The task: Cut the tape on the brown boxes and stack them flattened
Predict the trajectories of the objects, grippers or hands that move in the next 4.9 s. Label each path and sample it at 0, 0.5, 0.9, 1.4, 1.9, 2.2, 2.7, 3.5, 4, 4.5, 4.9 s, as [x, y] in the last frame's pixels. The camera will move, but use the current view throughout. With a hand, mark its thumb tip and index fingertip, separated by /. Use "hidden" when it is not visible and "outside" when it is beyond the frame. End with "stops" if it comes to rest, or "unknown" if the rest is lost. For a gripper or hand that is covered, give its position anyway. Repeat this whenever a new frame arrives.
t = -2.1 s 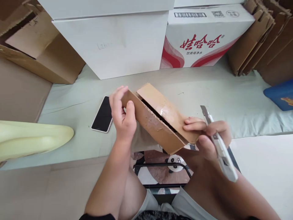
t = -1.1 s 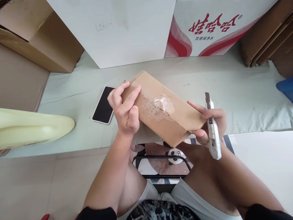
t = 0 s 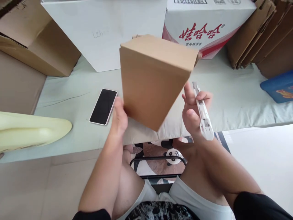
white utility knife: [203, 114] [220, 117] [220, 116] [245, 114] [227, 115] [226, 115] [222, 116] [222, 116] [234, 120] [238, 121] [234, 120]
small brown cardboard box: [155, 82] [173, 106] [177, 106] [184, 116] [183, 114] stops
left hand: [116, 97]/[133, 99] [155, 115]/[150, 120] [166, 121]/[171, 103] [173, 131]/[177, 113] [174, 129]/[179, 112] stops
right hand: [184, 113]/[192, 103] [187, 107]/[195, 107] [190, 104]/[198, 108] [202, 99]/[192, 99] [192, 103]/[189, 103] [191, 103]/[189, 102] [189, 104]/[187, 103] [188, 105]/[185, 104] [194, 110]/[190, 111] [197, 110]/[192, 112] [194, 113]/[190, 114]

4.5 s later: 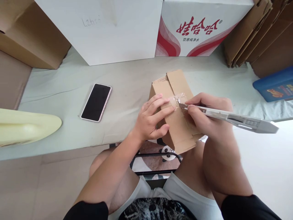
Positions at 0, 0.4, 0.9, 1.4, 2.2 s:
white utility knife: [230, 118] [226, 117] [258, 113] [204, 106] [198, 120]
small brown cardboard box: [176, 111] [175, 112] [176, 111] [138, 83] [145, 101]
left hand: [168, 127]/[174, 109] [168, 128]/[174, 109] [160, 127]/[169, 107] [99, 95]/[116, 88] [131, 122]/[128, 102]
right hand: [191, 107]/[186, 109] [188, 110]/[184, 111] [234, 100]/[230, 99] [191, 94]/[187, 97] [176, 125]/[187, 109]

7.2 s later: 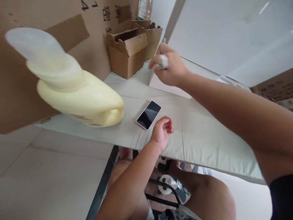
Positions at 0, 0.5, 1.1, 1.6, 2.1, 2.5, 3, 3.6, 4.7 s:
white utility knife: [162, 61] [214, 93] outside outside [258, 183] [275, 163] [256, 164] [234, 147] [251, 152]
brown cardboard box with notched flaps: [151, 38] [184, 83] [228, 143] [257, 152] [236, 140] [224, 135] [230, 135] [215, 124] [233, 145]
left hand: [169, 120]/[169, 123] [161, 117]/[161, 121] [160, 109]/[168, 111] [208, 114]/[198, 123] [208, 119]/[200, 124] [203, 123]/[195, 110] [196, 121]/[199, 120] [182, 110]/[182, 106] [197, 139]/[187, 143]

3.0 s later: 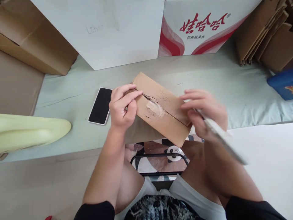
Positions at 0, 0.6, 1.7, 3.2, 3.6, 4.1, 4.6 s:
white utility knife: [221, 136] [204, 111] [222, 114] [232, 135] [232, 134] [232, 134] [228, 133]
brown cardboard box with notched flaps: [160, 109] [147, 95] [182, 117] [175, 121] [173, 121] stops
left hand: [133, 99]/[143, 94] [106, 92]/[113, 85] [157, 117]/[151, 125] [160, 130]/[171, 113] [160, 130]/[170, 113] [161, 130]/[170, 113] [163, 129]/[177, 113]
right hand: [192, 109]/[186, 111] [188, 106]/[188, 98] [192, 103]/[197, 92] [189, 115]/[185, 115] stops

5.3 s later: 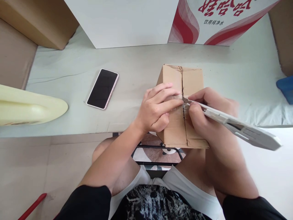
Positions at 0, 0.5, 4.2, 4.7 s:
white utility knife: [233, 124] [238, 126] [221, 110] [210, 108]
brown cardboard box with notched flaps: [183, 106] [182, 107] [160, 80] [159, 77]
left hand: [169, 115]/[183, 104] [169, 115]/[183, 104] [120, 89]/[128, 83] [120, 84]/[132, 86]
right hand: [194, 105]/[190, 105] [196, 107]/[191, 108] [205, 108]/[201, 96] [189, 100]/[203, 95]

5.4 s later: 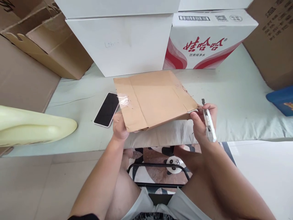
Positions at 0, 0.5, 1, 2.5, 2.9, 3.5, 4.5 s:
white utility knife: [209, 122] [212, 121] [214, 122] outside outside outside outside
brown cardboard box with notched flaps: [155, 101] [158, 109] [156, 116] outside [273, 29] [255, 37] hidden
left hand: [127, 112]/[129, 122] [133, 120]/[134, 120] [127, 104]/[125, 109] [133, 105]/[135, 107] [133, 104]/[135, 107] [118, 107]/[122, 111] [85, 108]/[86, 114]
right hand: [192, 113]/[202, 110] [196, 111]/[203, 110] [198, 111]/[206, 109] outside [287, 40]/[279, 49] [279, 43]/[272, 42] [26, 55]/[38, 59]

